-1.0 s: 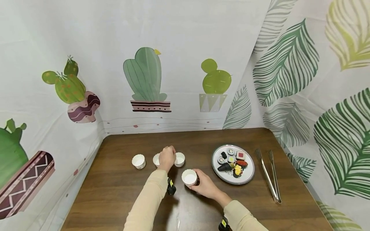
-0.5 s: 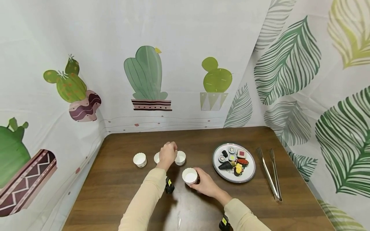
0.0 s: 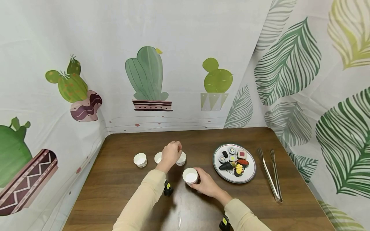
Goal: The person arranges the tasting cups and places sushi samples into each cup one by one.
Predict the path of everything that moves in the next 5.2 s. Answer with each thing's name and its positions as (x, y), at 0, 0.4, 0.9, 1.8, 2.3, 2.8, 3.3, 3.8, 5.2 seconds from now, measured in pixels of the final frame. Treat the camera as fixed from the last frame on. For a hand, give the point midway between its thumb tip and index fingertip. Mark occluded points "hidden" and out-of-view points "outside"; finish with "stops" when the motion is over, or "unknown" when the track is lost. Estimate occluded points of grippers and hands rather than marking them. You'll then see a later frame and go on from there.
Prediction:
white paper cup: hidden hidden hidden (192, 175) (192, 174) (192, 175) (191, 174) (192, 170) (191, 159)
left hand: (181, 150) (186, 153) (190, 161) (190, 169) (190, 169) (190, 169) (190, 167) (192, 162) (190, 152)

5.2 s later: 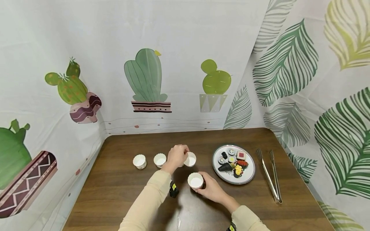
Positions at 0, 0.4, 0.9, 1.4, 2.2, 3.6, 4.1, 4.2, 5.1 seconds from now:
stack of paper cups: (196, 182) (199, 182) (201, 182) (202, 182) (204, 181) (201, 182) (200, 181) (200, 181) (197, 180)
white paper cup: (190, 160) (193, 158) (195, 159) stops
left hand: (189, 153) (191, 153) (193, 154) (193, 154) (195, 153) (188, 152) (187, 156) (188, 157) (193, 169)

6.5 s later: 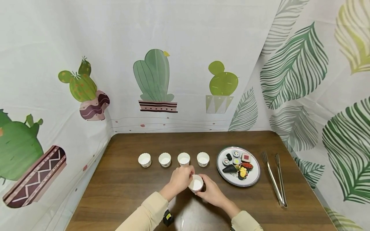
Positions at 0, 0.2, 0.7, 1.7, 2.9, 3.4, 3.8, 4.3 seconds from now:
white paper cup: (195, 183) (195, 182) (193, 181) (177, 176) (148, 178) (142, 179) (139, 180) (139, 180)
left hand: (193, 176) (192, 175) (190, 173) (176, 169) (146, 172) (139, 173) (136, 174) (136, 175)

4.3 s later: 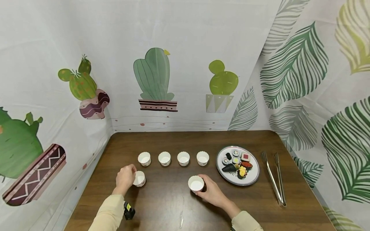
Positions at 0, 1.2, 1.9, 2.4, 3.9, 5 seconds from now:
left hand: (135, 173) (140, 166) (153, 163) (166, 164) (190, 175) (189, 176)

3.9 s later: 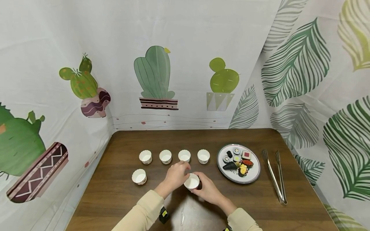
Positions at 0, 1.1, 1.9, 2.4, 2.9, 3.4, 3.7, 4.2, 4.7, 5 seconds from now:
white paper cup: hidden (192, 181) (192, 181) (191, 179) (188, 176) (183, 173) (179, 172) (171, 173) (166, 174) (165, 175)
left hand: (191, 173) (189, 174) (190, 174) (189, 171) (187, 169) (183, 166) (178, 164) (169, 166) (164, 168) (163, 168)

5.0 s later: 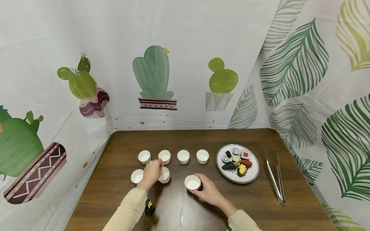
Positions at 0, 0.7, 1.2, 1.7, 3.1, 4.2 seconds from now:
left hand: (162, 168) (161, 171) (162, 171) (165, 167) (191, 173) (188, 175)

